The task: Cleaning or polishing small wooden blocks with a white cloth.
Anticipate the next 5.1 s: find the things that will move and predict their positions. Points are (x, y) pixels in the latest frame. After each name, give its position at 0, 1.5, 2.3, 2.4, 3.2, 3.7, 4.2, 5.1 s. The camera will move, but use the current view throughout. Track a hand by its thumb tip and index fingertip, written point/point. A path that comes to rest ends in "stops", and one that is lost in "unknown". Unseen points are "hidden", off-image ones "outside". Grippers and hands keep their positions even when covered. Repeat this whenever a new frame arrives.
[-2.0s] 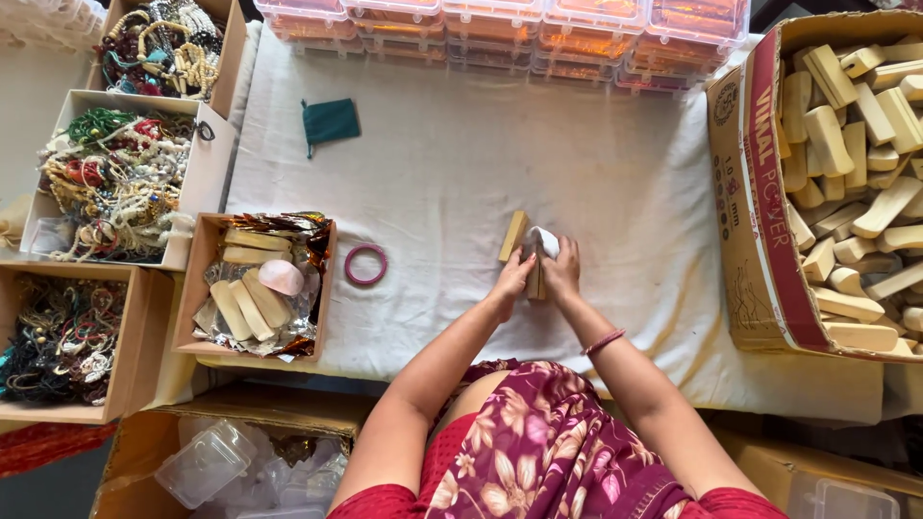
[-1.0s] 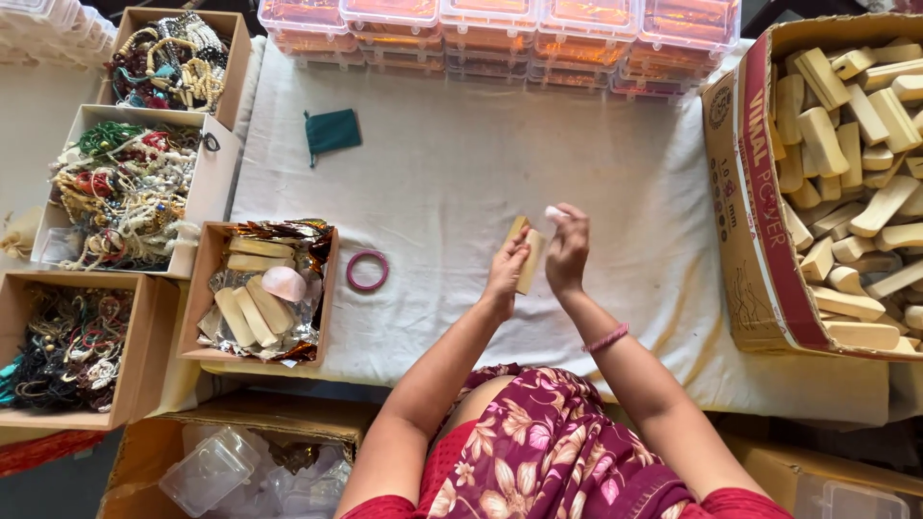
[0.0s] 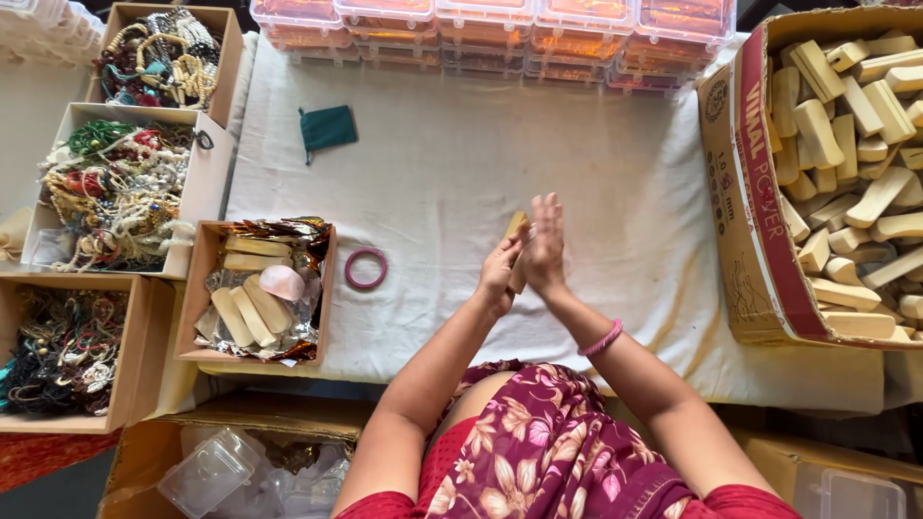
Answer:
pale wooden block: (521, 268) (505, 247) (528, 269) (520, 260) (533, 271) (542, 281) (555, 282) (512, 268)
left hand: (520, 240)/(528, 227) (498, 231)/(510, 222) (529, 247)/(542, 245) (521, 240)/(534, 240) (532, 248)/(544, 249) (536, 254)/(546, 242) (542, 258)/(551, 253) (505, 248)/(515, 240)
right hand: (524, 225)/(538, 198) (528, 240)/(526, 240) (555, 230)/(555, 217) (539, 249)/(537, 231) (549, 235)/(546, 219) (563, 245)/(560, 241) (578, 250)/(569, 242) (535, 225)/(536, 222)

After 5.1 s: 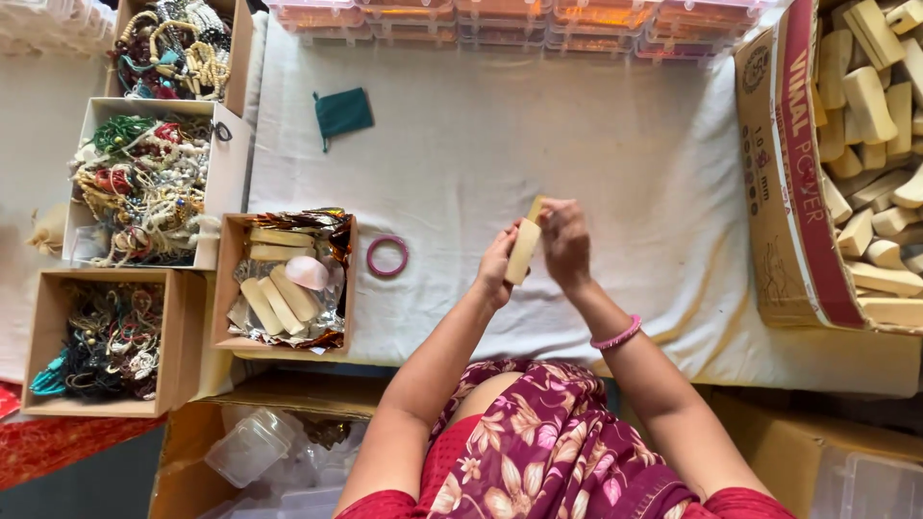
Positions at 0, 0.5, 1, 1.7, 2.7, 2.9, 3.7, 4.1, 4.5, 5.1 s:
pale wooden block: (522, 252) (540, 254) (537, 260) (546, 227) (562, 251) stops
pale wooden block: (535, 211) (535, 211) (535, 211) hidden (517, 230) (524, 221) (514, 218) (503, 219) (502, 238) (522, 248)
small white cloth: hidden (567, 221) (553, 222) (540, 255) (539, 202) (545, 204) (530, 217) (512, 230) (517, 221) (537, 244)
left hand: (517, 229)/(527, 221) (526, 223)/(536, 214) (514, 210)/(539, 206) (532, 230)/(524, 196) (515, 211)/(525, 211) (506, 208)/(514, 211) (504, 209)/(516, 194) (475, 205)/(503, 199) (495, 214)/(510, 205) (514, 213)/(534, 215)
right hand: (548, 207)/(549, 203) (566, 211)/(576, 202) (550, 243)/(543, 222) (544, 220)/(544, 210) (537, 233)/(532, 217) (522, 241)/(517, 223) (530, 242)/(521, 221) (504, 262)/(497, 233) (520, 245)/(509, 224) (534, 202)/(533, 191)

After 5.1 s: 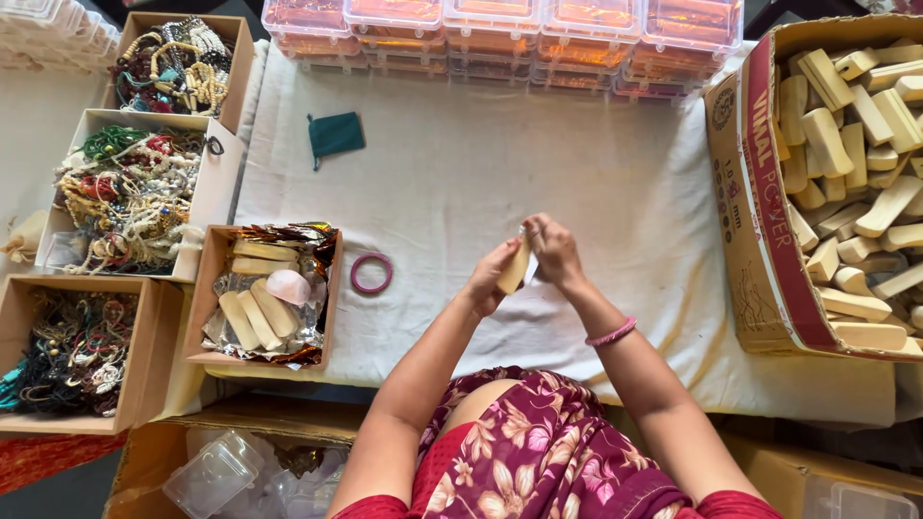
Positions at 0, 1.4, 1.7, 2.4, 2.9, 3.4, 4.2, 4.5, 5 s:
pale wooden block: (513, 265) hidden (495, 271) (498, 267) (489, 250) (491, 263) (503, 245) (500, 245) (495, 245)
small white cloth: (529, 264) (497, 240) (507, 226) (518, 225) (508, 231) (504, 221) (516, 229) (499, 232) (523, 234)
left hand: (507, 233)/(526, 235) (472, 234)/(506, 237) (465, 232)/(505, 233) (465, 227)/(506, 228) (490, 238)/(498, 232) (484, 240)/(500, 235) (515, 256)/(509, 240) (486, 240)/(507, 231) (483, 232)/(495, 231)
right hand: (525, 223)/(525, 213) (497, 272)/(493, 253) (503, 262)/(499, 245) (518, 262)/(507, 246) (518, 249)/(514, 234) (504, 257)/(497, 243) (526, 246)/(516, 232) (504, 264)/(495, 250) (527, 258)/(523, 256)

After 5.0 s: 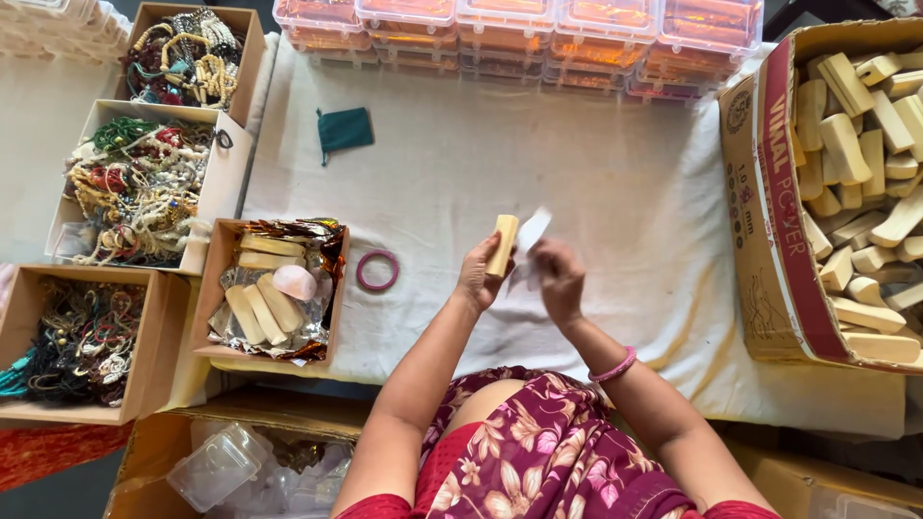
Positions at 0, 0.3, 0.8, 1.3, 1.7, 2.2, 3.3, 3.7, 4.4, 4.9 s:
pale wooden block: (563, 269) (563, 269) (563, 269) (563, 269) (554, 256) (514, 233) (515, 261) (516, 249) (521, 234) (550, 254)
pale wooden block: (502, 245) (516, 273) (519, 235) (515, 246) (513, 255) (508, 232) (501, 261) hidden hidden (540, 253)
small white cloth: (531, 235) (536, 224) (510, 240) (508, 239) (566, 255) (510, 252) (530, 259) (492, 253) (504, 243) (548, 225)
left hand: (491, 232)/(503, 232) (519, 251)/(531, 258) (492, 230)/(515, 249) (503, 241)/(521, 240) (515, 250)/(508, 237) (495, 225)/(505, 217) (498, 248)/(495, 240) (494, 252)/(514, 250) (495, 244)/(518, 235) (545, 264)/(548, 230)
right hand: (535, 259)/(530, 257) (551, 237)/(550, 222) (511, 276)/(507, 262) (501, 277)/(507, 251) (555, 255)/(574, 243) (504, 281)/(512, 246) (511, 273)/(529, 250) (497, 290)/(500, 253) (496, 295)/(507, 247) (564, 235)/(549, 234)

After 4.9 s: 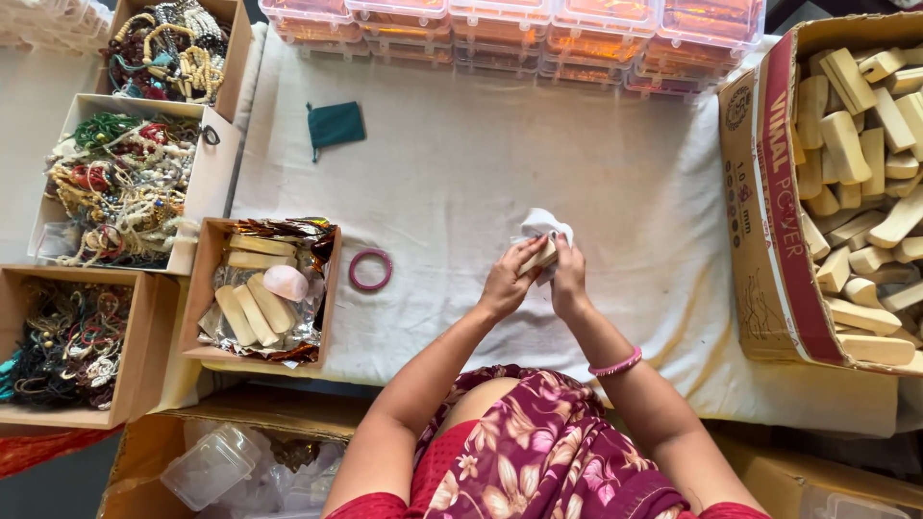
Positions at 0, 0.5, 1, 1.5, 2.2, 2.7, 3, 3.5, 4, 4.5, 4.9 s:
pale wooden block: (545, 258) (559, 256) (542, 273) (529, 280) (527, 264) (525, 252) (528, 262) (538, 253) (517, 274) (531, 273) (521, 277)
pale wooden block: (535, 257) (550, 253) (545, 249) (523, 276) (524, 257) (524, 242) (523, 259) (533, 248) (511, 270) (530, 264) (519, 268)
small white cloth: (544, 228) (530, 228) (586, 202) (551, 225) (540, 257) (549, 262) (550, 224) (514, 259) (523, 246) (552, 246) (547, 247)
left hand: (540, 269)/(544, 234) (556, 266)/(556, 232) (546, 246)/(556, 227) (520, 247)/(535, 238) (533, 253)/(546, 239) (514, 246)/(486, 224) (539, 283)/(527, 254) (517, 281)/(512, 255) (517, 287)/(505, 241) (528, 286)/(527, 234) (525, 293)/(521, 234)
right hand: (560, 238)/(545, 236) (575, 230)/(542, 229) (565, 226)/(580, 197) (538, 235)/(545, 221) (551, 235)/(563, 212) (563, 249)/(555, 235) (543, 261)/(556, 231) (514, 280)/(512, 260) (537, 273)/(527, 249) (547, 266)/(543, 256) (524, 266)/(521, 249)

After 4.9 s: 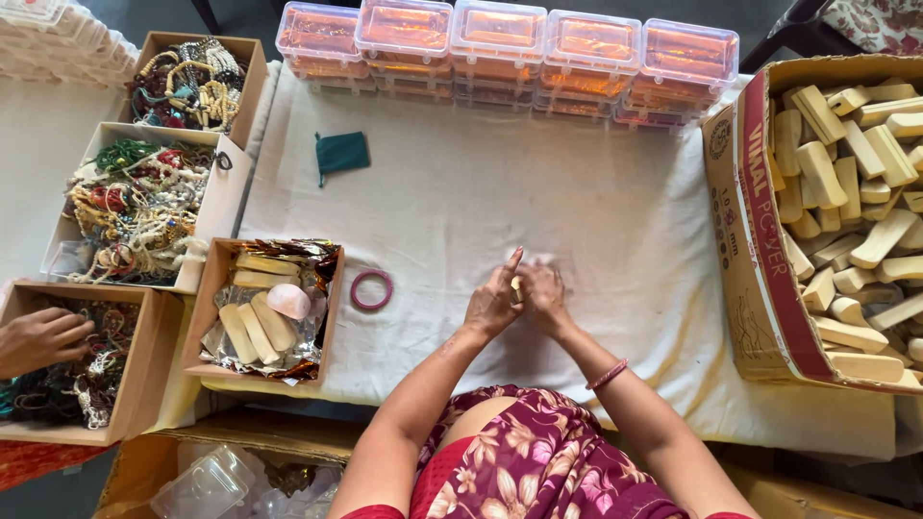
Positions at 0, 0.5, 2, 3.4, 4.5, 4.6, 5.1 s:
pale wooden block: (516, 290) (550, 277) (532, 300) (513, 298) (512, 289) (521, 288) (529, 291)
pale wooden block: (515, 283) (545, 272) (531, 291) (510, 293) (509, 283) (517, 281) (525, 282)
left hand: (521, 308)/(517, 249) (526, 300)/(518, 250) (528, 315)/(520, 253) (506, 283)/(524, 296) (514, 297)/(502, 244) (518, 303)/(505, 249) (522, 308)/(519, 260)
right hand: (521, 282)/(517, 266) (523, 289)/(522, 272) (551, 280)/(550, 274) (511, 298)/(523, 260) (524, 281)/(527, 259) (536, 273)/(542, 251) (540, 267)/(545, 258)

